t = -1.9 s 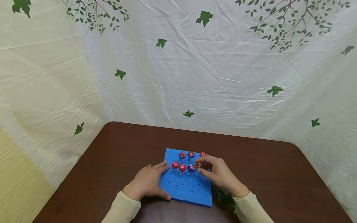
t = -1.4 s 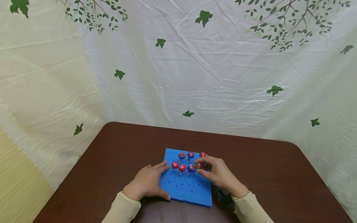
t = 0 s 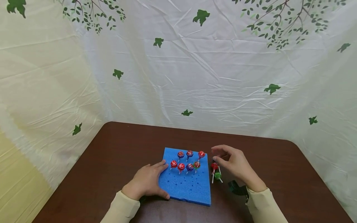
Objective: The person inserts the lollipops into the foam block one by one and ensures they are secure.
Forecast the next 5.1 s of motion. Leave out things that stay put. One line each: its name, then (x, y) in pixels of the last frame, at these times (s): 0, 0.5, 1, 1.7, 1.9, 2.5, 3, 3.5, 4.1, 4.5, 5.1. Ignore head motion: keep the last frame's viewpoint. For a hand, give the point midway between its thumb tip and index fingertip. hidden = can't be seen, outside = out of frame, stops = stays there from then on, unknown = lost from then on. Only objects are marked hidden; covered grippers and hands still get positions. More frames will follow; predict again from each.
green wrapped lollipop: (218, 176) (218, 176) (218, 176) (217, 177) (217, 178) (218, 177) (221, 168) (223, 161) (225, 156) (226, 154) (221, 155)
right hand: (217, 155) (226, 154) (222, 161) (222, 172) (222, 174) (221, 175) (224, 166) (226, 160) (229, 155) (229, 153) (225, 154)

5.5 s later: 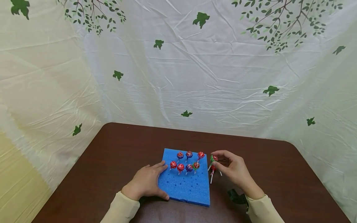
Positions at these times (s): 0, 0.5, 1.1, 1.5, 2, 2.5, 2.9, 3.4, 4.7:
green wrapped lollipop: (214, 159) (209, 161) (208, 163) (207, 164) stops
right hand: (218, 158) (213, 161) (212, 162) (211, 163) (209, 164) (208, 165) (207, 165) (211, 164) (221, 161)

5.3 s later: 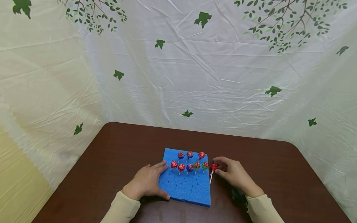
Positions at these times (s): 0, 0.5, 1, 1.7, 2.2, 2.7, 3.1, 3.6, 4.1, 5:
red wrapped lollipop: (214, 167) (214, 168) (217, 166) (222, 157) (216, 159) (205, 163) (201, 167) (197, 173) (196, 176) (195, 176)
right hand: (219, 164) (218, 166) (221, 165) (224, 156) (219, 157) (208, 163) (204, 167) (200, 173) (199, 176) (198, 176)

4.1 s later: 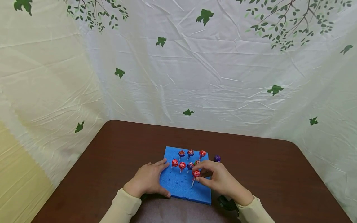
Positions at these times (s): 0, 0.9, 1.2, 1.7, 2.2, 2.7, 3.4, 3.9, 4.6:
right hand: (200, 174) (199, 174) (199, 175) (198, 177) (196, 179) (196, 178) (200, 177) (219, 159) (227, 154)

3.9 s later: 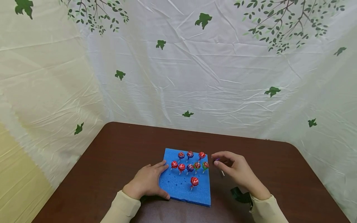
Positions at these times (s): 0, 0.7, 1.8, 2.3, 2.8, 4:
purple wrapped lollipop: (216, 161) (216, 161) (217, 165) (217, 166) (218, 163) (204, 168)
right hand: (218, 160) (226, 155) (221, 162) (220, 165) (222, 162) (208, 167)

